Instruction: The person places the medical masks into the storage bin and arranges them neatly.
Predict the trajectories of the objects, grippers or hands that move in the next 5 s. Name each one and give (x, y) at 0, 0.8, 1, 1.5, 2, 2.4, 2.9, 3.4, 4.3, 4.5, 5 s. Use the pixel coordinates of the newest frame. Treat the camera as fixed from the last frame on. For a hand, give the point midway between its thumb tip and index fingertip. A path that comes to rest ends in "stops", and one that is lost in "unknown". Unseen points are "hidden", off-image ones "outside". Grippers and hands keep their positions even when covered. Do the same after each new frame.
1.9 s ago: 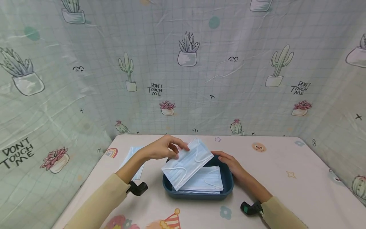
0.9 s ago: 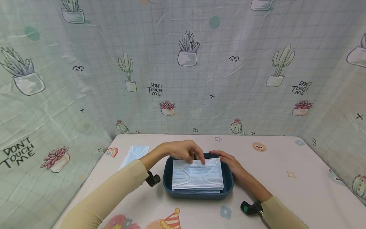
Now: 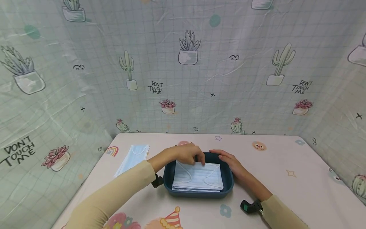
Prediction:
left hand: (198, 165) (194, 161) (191, 155) (167, 140) (136, 141) (123, 150) (125, 159) (124, 161) (125, 158) stops

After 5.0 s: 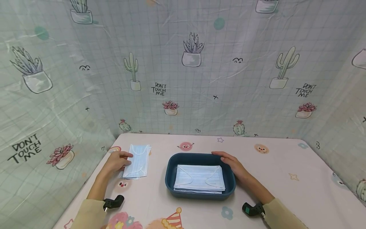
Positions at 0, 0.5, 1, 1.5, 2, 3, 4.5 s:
light blue medical mask: (137, 161) (137, 158) (135, 153) (135, 149) (139, 145) (155, 145) (197, 160)
left hand: (130, 160) (128, 155) (127, 151) (126, 148) (131, 144) (147, 143) (195, 153)

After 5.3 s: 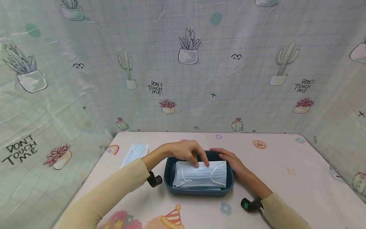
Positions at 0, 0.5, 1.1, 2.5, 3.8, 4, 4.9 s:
left hand: (202, 167) (200, 162) (200, 164) (185, 149) (118, 154) (117, 155) (116, 160)

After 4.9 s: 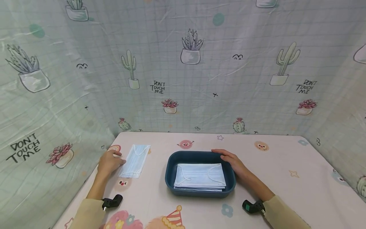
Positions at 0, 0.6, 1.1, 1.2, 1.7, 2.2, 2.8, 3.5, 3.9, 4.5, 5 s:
light blue medical mask: (135, 161) (135, 161) (133, 161) (133, 161) (133, 162) (133, 161) (135, 153) (139, 148) (144, 146) (151, 147) (162, 151)
left hand: (120, 160) (121, 161) (123, 161) (123, 161) (126, 161) (126, 161) (127, 153) (130, 146) (136, 144) (142, 144) (154, 148)

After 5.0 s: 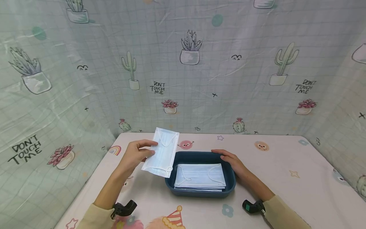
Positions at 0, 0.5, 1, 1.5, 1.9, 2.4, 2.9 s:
light blue medical mask: (161, 152) (181, 157) (197, 164) (201, 172) (200, 173) stops
left hand: (154, 148) (175, 150) (193, 155) (201, 163) (202, 165) (201, 169) (201, 171)

